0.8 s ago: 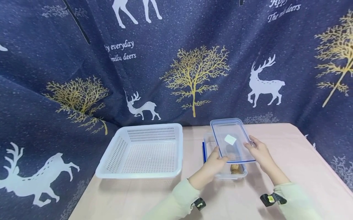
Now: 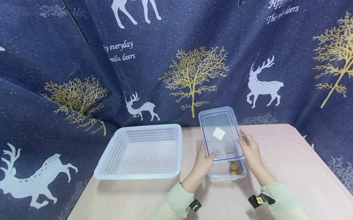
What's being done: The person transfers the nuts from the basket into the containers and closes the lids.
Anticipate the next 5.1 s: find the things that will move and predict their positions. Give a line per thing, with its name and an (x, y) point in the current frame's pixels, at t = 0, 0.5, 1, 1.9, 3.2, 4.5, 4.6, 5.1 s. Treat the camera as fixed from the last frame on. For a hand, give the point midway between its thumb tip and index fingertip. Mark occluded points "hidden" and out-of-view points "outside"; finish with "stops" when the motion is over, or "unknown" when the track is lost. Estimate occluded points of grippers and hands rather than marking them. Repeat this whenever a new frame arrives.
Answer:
clear plastic lid with blue rim: (221, 133) (221, 130) (223, 127) (227, 144) (223, 150) (223, 153) stops
left hand: (208, 147) (206, 142) (205, 138) (203, 144) (205, 146) (206, 150) (206, 150) (202, 153)
right hand: (240, 133) (242, 128) (243, 128) (241, 139) (237, 141) (238, 145) (239, 147) (241, 150)

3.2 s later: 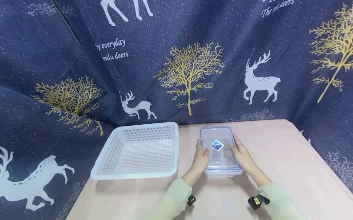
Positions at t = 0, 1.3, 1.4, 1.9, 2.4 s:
left hand: (202, 144) (203, 147) (202, 148) (199, 151) unknown
right hand: (234, 138) (235, 142) (236, 144) (238, 146) unknown

